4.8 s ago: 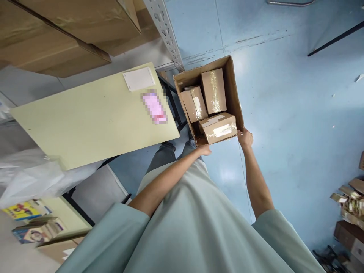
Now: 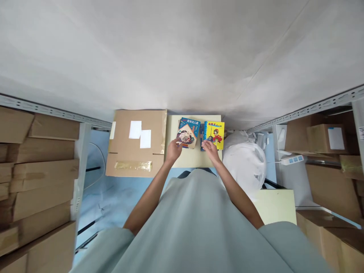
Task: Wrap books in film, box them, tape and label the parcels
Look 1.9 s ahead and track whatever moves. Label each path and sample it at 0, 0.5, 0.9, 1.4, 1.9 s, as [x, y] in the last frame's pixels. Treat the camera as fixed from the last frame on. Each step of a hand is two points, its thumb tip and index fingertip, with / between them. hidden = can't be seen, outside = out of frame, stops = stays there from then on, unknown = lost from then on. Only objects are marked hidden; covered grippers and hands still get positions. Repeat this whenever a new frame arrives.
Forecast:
blue illustrated children's book: [188, 131] [188, 133] [186, 142] [184, 159] [184, 158]
left hand: [183, 144]/[182, 139] [182, 140]/[178, 135] [181, 150]/[176, 145] [177, 165]/[177, 165] [176, 163]/[176, 160]
right hand: [200, 141]/[201, 140] [191, 143]/[194, 138] [191, 153]/[192, 147] [188, 166]/[191, 168] [186, 168]/[190, 170]

